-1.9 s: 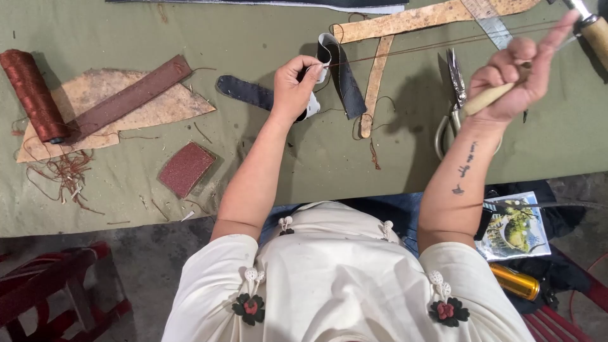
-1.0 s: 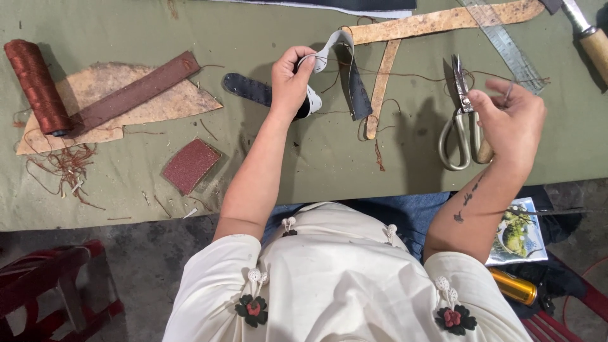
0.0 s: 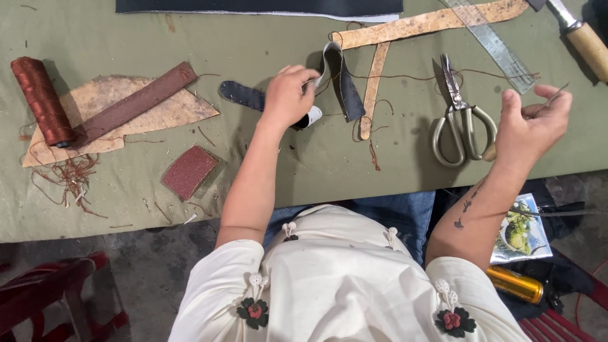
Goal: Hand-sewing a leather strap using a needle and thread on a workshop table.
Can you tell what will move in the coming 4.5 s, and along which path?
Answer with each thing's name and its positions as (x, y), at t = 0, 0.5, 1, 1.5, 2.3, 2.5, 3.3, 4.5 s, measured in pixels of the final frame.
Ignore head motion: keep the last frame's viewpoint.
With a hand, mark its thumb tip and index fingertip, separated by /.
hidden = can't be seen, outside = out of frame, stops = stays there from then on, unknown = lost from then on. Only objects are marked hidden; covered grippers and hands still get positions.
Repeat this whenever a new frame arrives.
black leather strap: (319, 74) (225, 12) (321, 60) (324, 96) (339, 67) (341, 77) (348, 58) (336, 64)
wooden-handled sewing awl: (502, 143) (469, 144) (409, 131) (358, 112) (368, 112) (368, 112) (403, 83) (351, 87)
length of brown sewing thread: (413, 78) (307, 102) (245, 72) (250, 73) (255, 82) (255, 82) (315, 119) (312, 122)
left hand: (309, 82)/(319, 79) outside (325, 74)/(325, 66) (323, 101)/(339, 82) (335, 93)/(338, 92) (337, 106)/(326, 110) (308, 81)/(299, 58) (311, 71)/(309, 71)
right hand: (511, 90)/(535, 94) (448, 109)/(456, 110) (389, 104)/(382, 107) (352, 75)/(340, 94) (368, 81)/(346, 51) (369, 84)/(358, 42) (426, 43)/(435, 29) (340, 90)/(350, 60)

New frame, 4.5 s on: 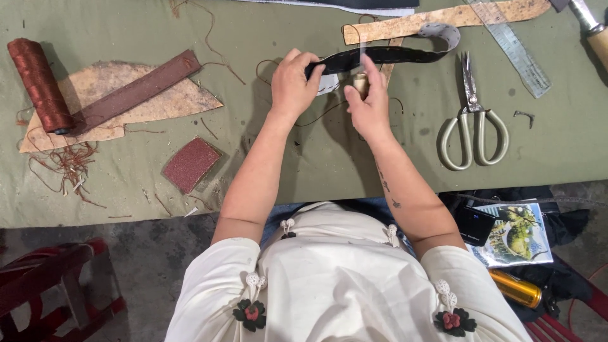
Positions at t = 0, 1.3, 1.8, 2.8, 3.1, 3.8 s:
black leather strap: (347, 59) (337, 57) (338, 56) (335, 52) (334, 48) (342, 45)
wooden-handled sewing awl: (361, 84) (337, 91) (337, 91) (334, 85) stops
length of brown sewing thread: (318, 118) (312, 119) (312, 119) (309, 119) (309, 121) (261, 68)
left hand: (321, 65)/(318, 65) (311, 59)/(319, 56) (311, 58)/(319, 55) (309, 60)/(320, 51) (316, 53)/(314, 59) (316, 68)/(313, 52)
right hand: (350, 86)/(362, 56) (336, 98)/(331, 78) (337, 96)/(330, 77) (335, 88)/(327, 71) (332, 90)/(323, 72) (333, 91)/(322, 74)

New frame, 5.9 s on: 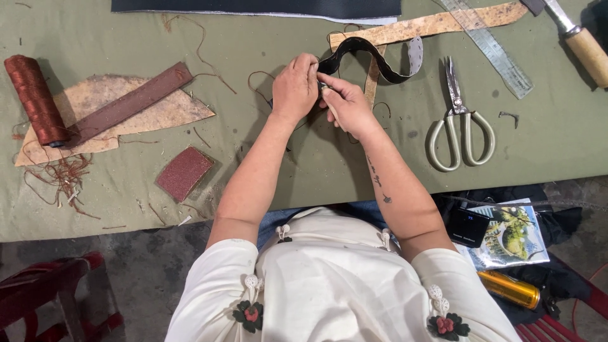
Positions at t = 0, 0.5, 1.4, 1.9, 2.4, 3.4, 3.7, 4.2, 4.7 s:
black leather strap: (333, 61) (330, 62) (328, 58) (324, 57) (326, 58) (314, 61) (316, 59) (327, 50) (328, 51)
wooden-handled sewing awl: (328, 97) (336, 96) (330, 89) (329, 91) (328, 92) (330, 87) stops
length of brown sewing thread: (252, 81) (306, 124) (290, 123) (287, 122) (291, 123) (202, 90) (230, 89) stops
left hand: (311, 66)/(312, 67) (279, 117)/(277, 91) (303, 57)/(310, 62) (302, 68)/(310, 68) (297, 54)/(303, 57) (11, 126)/(5, 116) (211, 96)/(213, 83) (315, 60)/(312, 45) (315, 61)/(315, 57)

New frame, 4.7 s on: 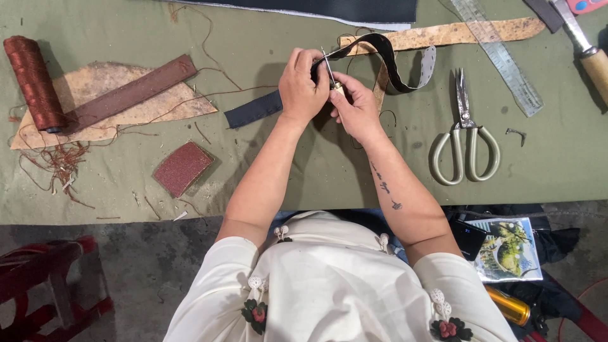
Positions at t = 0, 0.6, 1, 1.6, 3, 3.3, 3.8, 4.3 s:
wooden-handled sewing awl: (338, 89) (338, 91) (340, 94) (347, 106) (346, 110) (345, 101) (349, 106) (348, 105)
left hand: (321, 65)/(321, 60) (317, 59)/(320, 62) (318, 60)/(319, 66) (318, 60)/(319, 65) (317, 61)/(316, 68) stops
right hand: (330, 92)/(328, 73) (332, 96)/(330, 72) (335, 101)/(333, 74) (340, 101)/(335, 81) (340, 102)/(332, 91) stops

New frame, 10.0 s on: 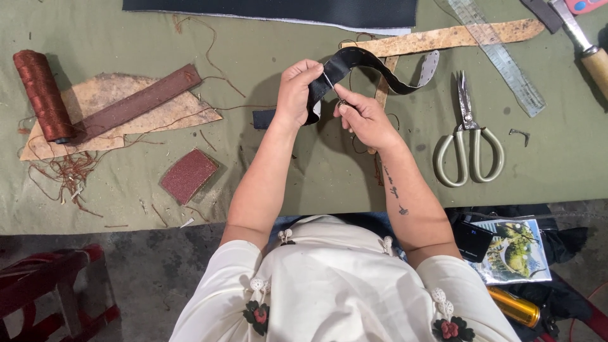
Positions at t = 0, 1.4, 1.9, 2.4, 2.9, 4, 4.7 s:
black leather strap: (336, 67) (341, 66) (346, 66) (347, 68) (343, 69) (231, 71) (329, 68)
wooden-handled sewing awl: (342, 105) (353, 95) (353, 95) (378, 102) (475, 111) (541, 148) (360, 96)
length of brown sewing thread: (235, 106) (235, 106) (237, 108) (356, 69) (406, 78) (338, 116) (398, 98)
left hand: (322, 65)/(320, 75) (330, 69)/(333, 69) (333, 73)/(336, 76) (330, 73)/(333, 81) (328, 73)/(331, 79) (192, 53)/(192, 50) (336, 78)/(327, 78)
right hand: (343, 108)/(335, 86) (349, 95)/(346, 89) (348, 95)/(346, 89) (378, 85)/(383, 64) (493, 86)/(497, 69) (596, 127)/outside (332, 97)/(353, 56)

